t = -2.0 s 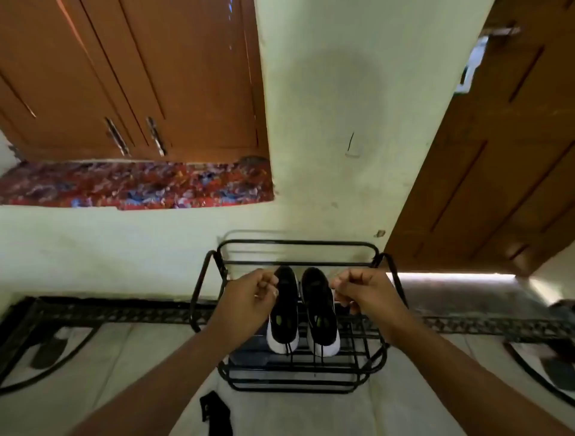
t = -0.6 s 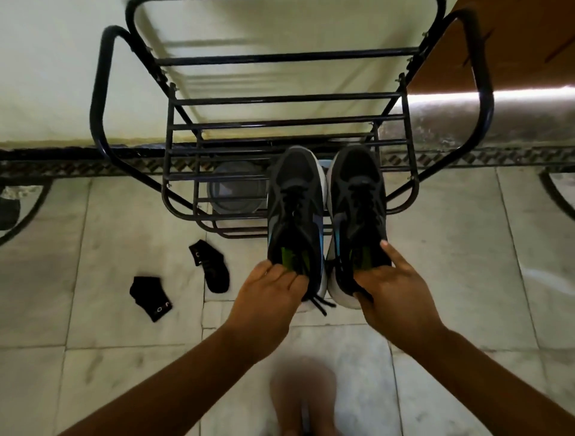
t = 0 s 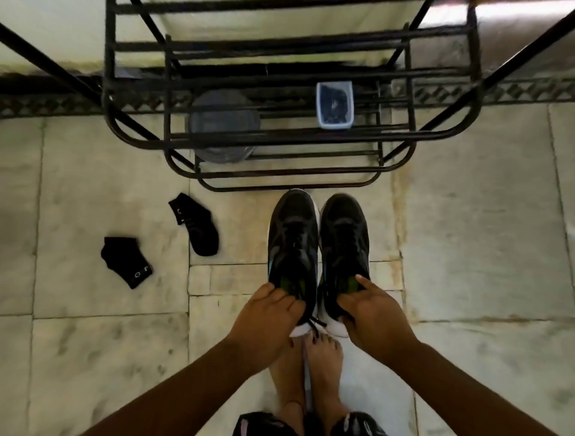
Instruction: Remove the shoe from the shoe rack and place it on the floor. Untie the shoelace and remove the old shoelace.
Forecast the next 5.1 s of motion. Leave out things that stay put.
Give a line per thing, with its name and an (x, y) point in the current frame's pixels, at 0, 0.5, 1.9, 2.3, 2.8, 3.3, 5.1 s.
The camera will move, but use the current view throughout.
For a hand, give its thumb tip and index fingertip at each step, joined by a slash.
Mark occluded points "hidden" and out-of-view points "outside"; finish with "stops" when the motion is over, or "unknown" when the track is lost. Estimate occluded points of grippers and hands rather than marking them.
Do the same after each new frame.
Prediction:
black sneaker with white sole: (293, 256) (292, 243) (276, 281) (278, 284) (278, 289) (268, 275) (268, 276)
black sneaker with white sole: (344, 258) (329, 242) (324, 279) (323, 273) (320, 281) (318, 283) (314, 289)
black shoelace: (345, 241) (330, 233) (323, 276) (320, 271) (316, 281) (316, 281) hidden
left hand: (287, 336)/(290, 330) (286, 293)/(293, 281) (297, 304)/(294, 290) (292, 299)/(292, 302) (254, 269)/(241, 261) (284, 301)/(280, 277) (299, 313)/(304, 293)
right hand: (353, 327)/(349, 323) (327, 286)/(324, 284) (309, 311)/(305, 284) (307, 293)/(306, 288) (333, 266)/(345, 240) (322, 290)/(327, 261) unknown

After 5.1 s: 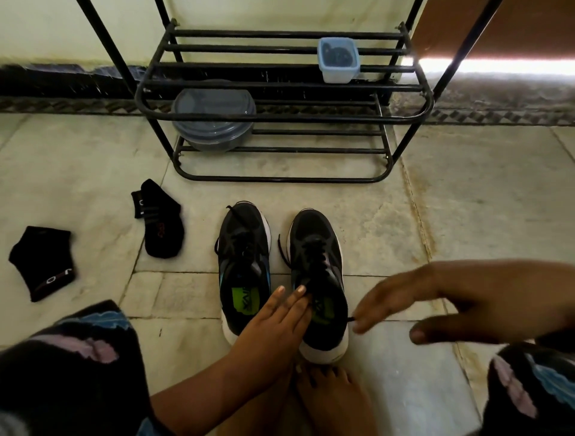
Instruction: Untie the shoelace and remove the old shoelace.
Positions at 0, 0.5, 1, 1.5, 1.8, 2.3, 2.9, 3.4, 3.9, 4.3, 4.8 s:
black shoelace: hidden (315, 260) (316, 261) (337, 235) (336, 270) (310, 258) (305, 267) (305, 264) (308, 264) (330, 246) (328, 253)
left hand: (291, 337)/(299, 311) (291, 339)/(297, 313) (292, 342)/(299, 309) (290, 344)/(299, 312) (287, 348)/(301, 314) (297, 341)/(304, 313) (295, 338)/(301, 313) (297, 341)/(301, 315) (295, 343)/(303, 317) (297, 354)/(307, 309) (305, 347)/(313, 304)

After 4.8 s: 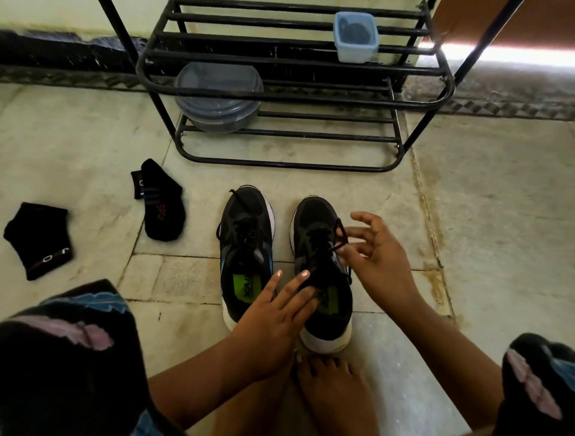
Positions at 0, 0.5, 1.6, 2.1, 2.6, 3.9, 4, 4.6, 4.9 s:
black shoelace: (336, 242) (339, 252) (340, 257) (322, 253) (325, 258) (342, 253) (339, 252) (350, 245) (324, 251)
left hand: (308, 337)/(317, 293) (297, 337)/(303, 303) (287, 355)/(293, 303) (293, 347)/(303, 290) (301, 326)/(304, 297) (302, 329)/(306, 301) (299, 347)/(305, 301) (294, 362)/(300, 303) (305, 337)/(305, 299)
right hand: (337, 242)/(345, 216) (341, 280)/(348, 288) (340, 278)/(347, 269) (336, 321)/(365, 329) (326, 255)/(319, 252) (362, 237)/(360, 223) (353, 248)/(349, 234) (395, 237)/(390, 238) (329, 259)/(324, 251)

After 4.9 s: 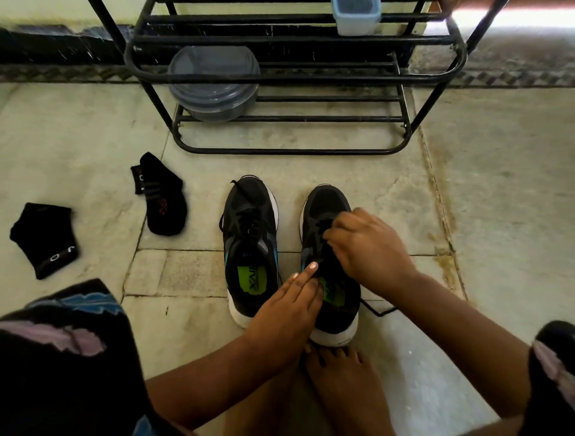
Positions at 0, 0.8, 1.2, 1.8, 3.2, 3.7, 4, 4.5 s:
black shoelace: (330, 239) (321, 236) (320, 238) (329, 238) (310, 236) (315, 228) stops
left hand: (312, 327)/(311, 290) (311, 332)/(317, 275) (302, 360)/(312, 289) (318, 330)/(328, 270) (314, 334)/(321, 275) (301, 298)/(325, 250) (299, 308)/(321, 253) (302, 302)/(305, 258)
right hand: (334, 247)/(330, 240) (322, 233)/(326, 233) (313, 243)/(311, 238) (319, 230)/(320, 229) (313, 239)/(314, 245) (327, 248)/(326, 241) (333, 256)/(331, 245) (349, 259)/(339, 242)

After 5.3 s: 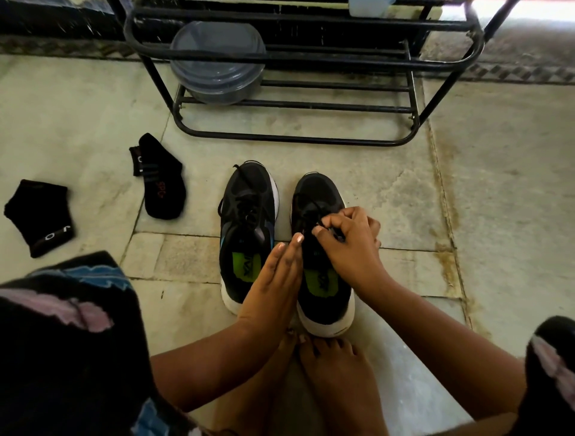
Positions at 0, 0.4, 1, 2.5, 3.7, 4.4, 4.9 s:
black shoelace: (320, 226) (282, 261) (316, 234) (324, 230) (334, 221) (343, 210) (351, 211)
left hand: (299, 295)/(303, 251) (296, 304)/(306, 249) (299, 276)/(298, 246) (306, 269)/(310, 249) (311, 278)/(299, 248) (307, 283)/(299, 247) (303, 271)/(304, 247)
right hand: (313, 225)/(315, 233) (289, 265)/(293, 282) (329, 225)/(323, 219) (333, 220)/(337, 220) (348, 212)/(339, 210) (338, 220)/(330, 214) (377, 188)/(364, 194)

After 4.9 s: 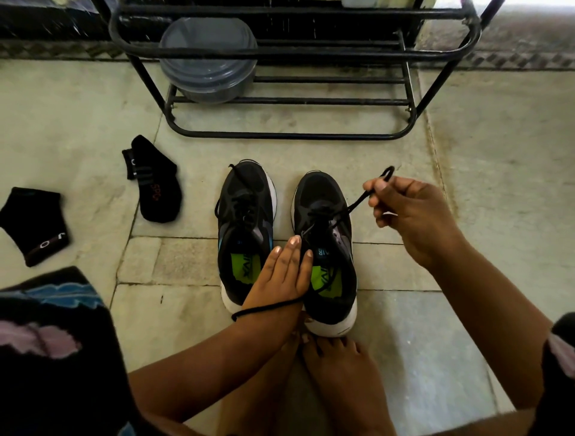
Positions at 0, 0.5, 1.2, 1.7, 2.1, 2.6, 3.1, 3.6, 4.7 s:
black shoelace: (350, 208) (318, 226) (322, 221) (326, 227) (327, 221) (321, 215) (310, 221) (310, 203) (320, 216)
left hand: (304, 270)/(303, 246) (306, 275)/(302, 245) (301, 270)/(295, 249) (321, 265)/(314, 224) (323, 217)/(318, 222) (302, 175)/(305, 198) (298, 226)/(302, 229) (286, 191)/(298, 195) (302, 243)/(282, 201)
right hand: (375, 184)/(362, 190) (306, 224)/(300, 207) (331, 206)/(321, 207) (341, 270)/(347, 235) (338, 264)/(343, 235) (339, 269)/(349, 229) (339, 265)/(349, 227) (340, 268)/(350, 225) (338, 258)/(324, 212)

